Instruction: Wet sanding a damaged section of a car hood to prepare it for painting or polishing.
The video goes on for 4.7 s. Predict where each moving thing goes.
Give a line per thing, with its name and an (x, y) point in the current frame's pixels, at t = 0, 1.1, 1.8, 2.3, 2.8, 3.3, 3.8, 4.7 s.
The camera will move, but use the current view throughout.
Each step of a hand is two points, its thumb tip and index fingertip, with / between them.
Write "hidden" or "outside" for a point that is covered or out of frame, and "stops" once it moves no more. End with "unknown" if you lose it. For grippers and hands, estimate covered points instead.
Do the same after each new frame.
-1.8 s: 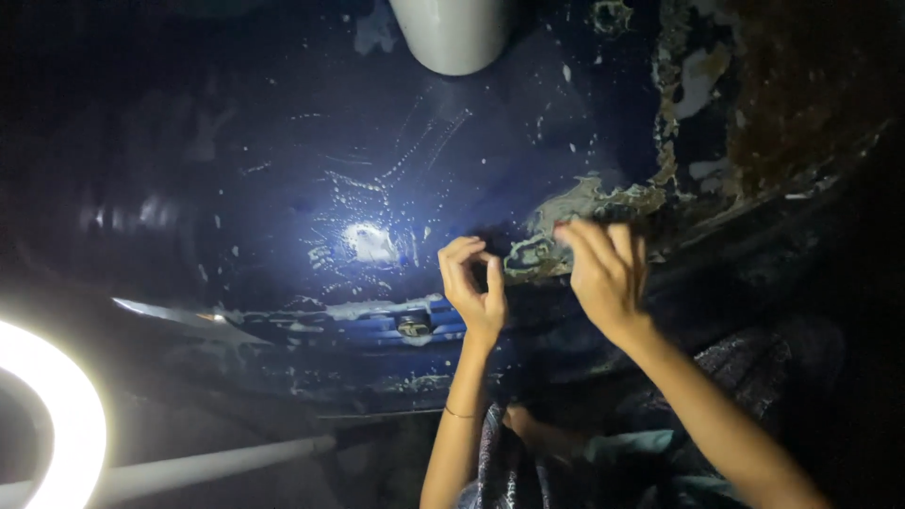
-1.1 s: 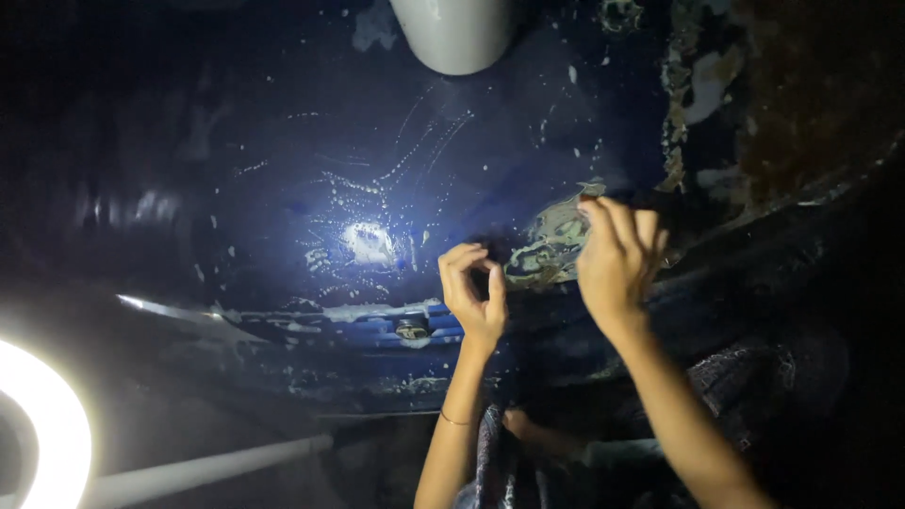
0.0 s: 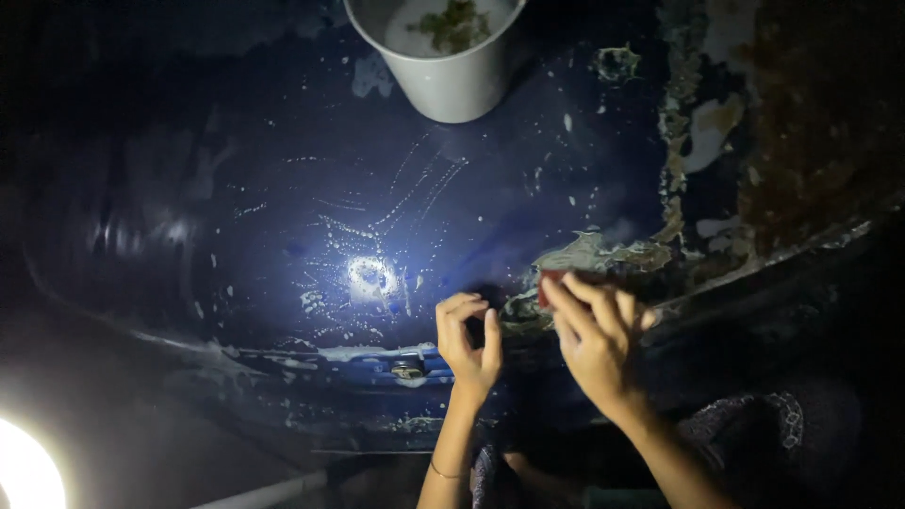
reddish sandpaper block: (553, 284) (551, 255) (610, 218) (512, 305) (514, 317) (499, 336) (527, 327) (553, 337)
left hand: (488, 305)/(484, 304) (493, 304)/(491, 304) (496, 309)/(489, 307) (471, 322)/(469, 324) (448, 331)/(447, 329) stops
right hand: (562, 299)/(543, 285) (552, 267)/(537, 255) (611, 234)/(598, 218) (515, 315)/(501, 310) (517, 319)/(506, 316) (501, 335)/(496, 339) (524, 325)/(522, 334) (576, 328)/(571, 335)

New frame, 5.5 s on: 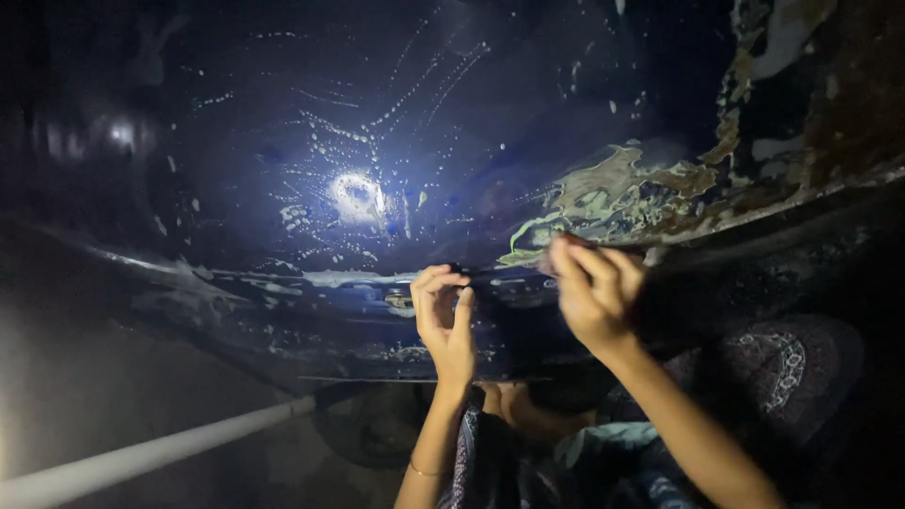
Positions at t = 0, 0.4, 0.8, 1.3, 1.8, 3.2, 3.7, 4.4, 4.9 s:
reddish sandpaper block: (556, 254) (548, 255) (553, 255) (536, 247) (556, 264) (579, 267) (549, 270) (535, 275) (516, 274)
left hand: (465, 286)/(460, 280) (471, 283)/(465, 276) (522, 271)/(476, 228) (521, 271)/(478, 225) (522, 273)/(479, 226) (527, 295)/(479, 226) (524, 297)/(479, 228) (522, 298)/(474, 231) (522, 296)/(471, 230)
right hand: (567, 255)/(556, 248) (557, 260)/(544, 246) (566, 260)/(553, 248) (556, 253)/(534, 243) (572, 262)/(557, 256) (589, 270)/(574, 261) (551, 274)/(539, 266) (556, 279)/(530, 269) (527, 281)/(511, 267)

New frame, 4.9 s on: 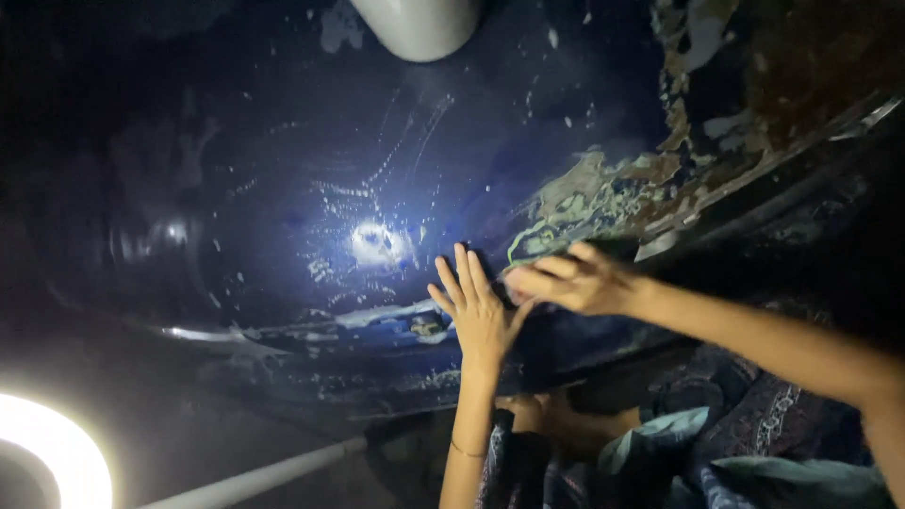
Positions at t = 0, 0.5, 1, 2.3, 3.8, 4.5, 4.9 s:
reddish sandpaper block: (519, 283) (534, 277) (543, 282) (547, 279) (559, 266) (570, 265) (564, 272)
right hand: (530, 287)/(513, 278) (549, 280)/(526, 273) (557, 288)/(538, 280) (562, 284)/(543, 277) (571, 270)/(551, 260) (586, 269)/(567, 259) (579, 274)/(559, 265)

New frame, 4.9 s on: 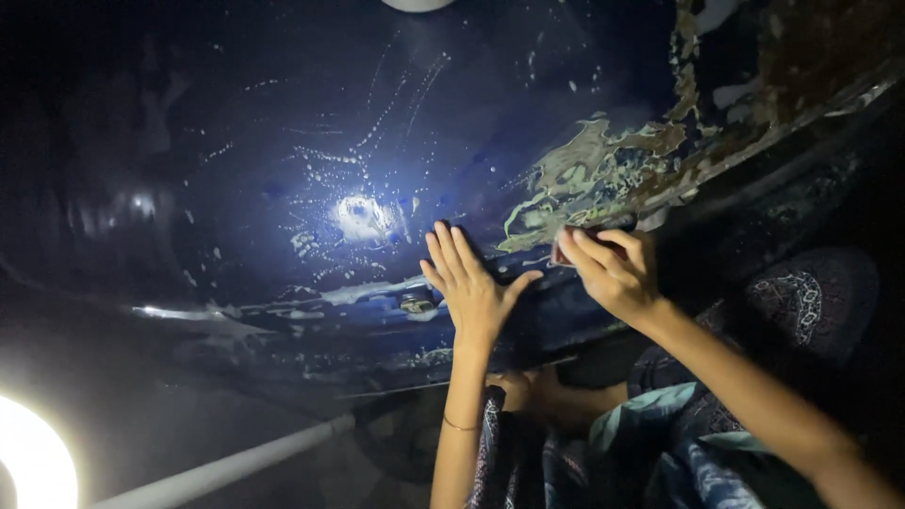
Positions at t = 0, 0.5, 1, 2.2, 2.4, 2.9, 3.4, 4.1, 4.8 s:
reddish sandpaper block: (564, 247) (550, 233) (529, 232) (548, 247) (509, 244) (551, 239) (559, 238) (534, 234) (516, 223)
right hand: (579, 250)/(560, 240) (561, 239)/(544, 231) (543, 237)/(525, 227) (559, 253)/(544, 244) (528, 248)/(506, 239) (566, 243)/(543, 232) (579, 243)/(551, 231) (551, 240)/(533, 234) (510, 274)/(516, 218)

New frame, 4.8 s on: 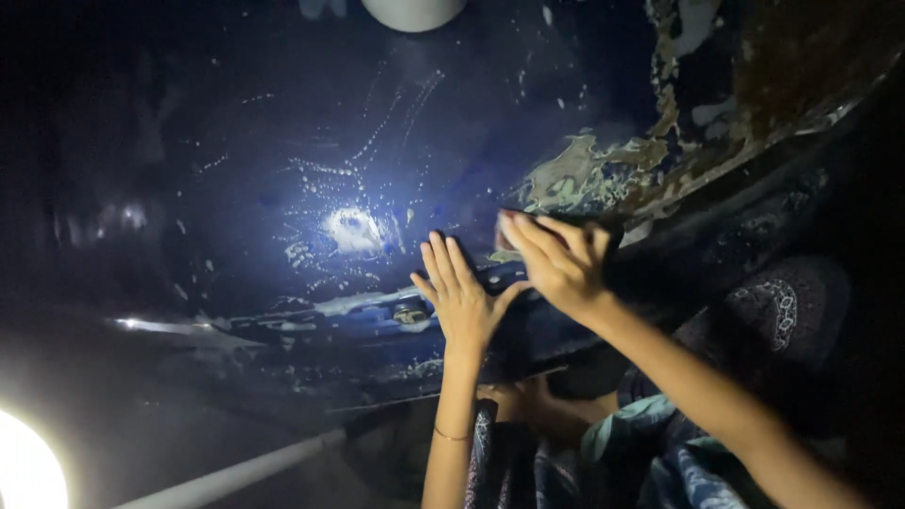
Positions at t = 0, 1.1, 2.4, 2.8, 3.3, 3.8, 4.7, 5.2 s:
reddish sandpaper block: (509, 230) (543, 257) (506, 262) (481, 266) (481, 268) (488, 273) (513, 268) (491, 268)
right hand: (504, 280)/(509, 226) (559, 250)/(544, 249) (524, 258)/(504, 261) (490, 267)/(474, 267) (486, 270)/(472, 266) (502, 271)/(483, 271) (526, 268)/(505, 263) (504, 268)/(484, 263)

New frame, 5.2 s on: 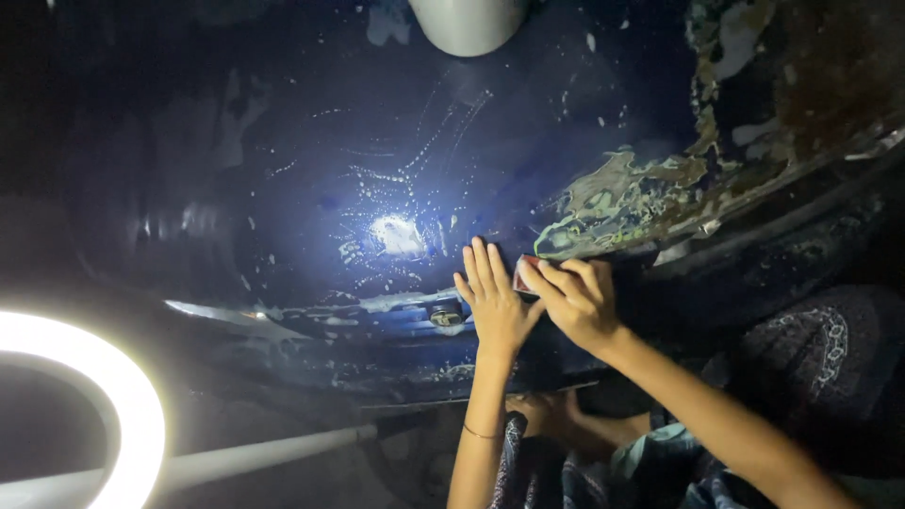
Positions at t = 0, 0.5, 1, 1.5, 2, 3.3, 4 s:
reddish sandpaper block: (527, 274) (531, 279) (555, 272) (554, 269) (551, 269) (569, 259) (544, 272)
right hand: (540, 275)/(521, 269) (550, 280)/(525, 274) (574, 273)/(549, 264) (565, 271)/(544, 262) (557, 270)/(548, 261) (582, 260)/(567, 252) (553, 274)/(539, 267)

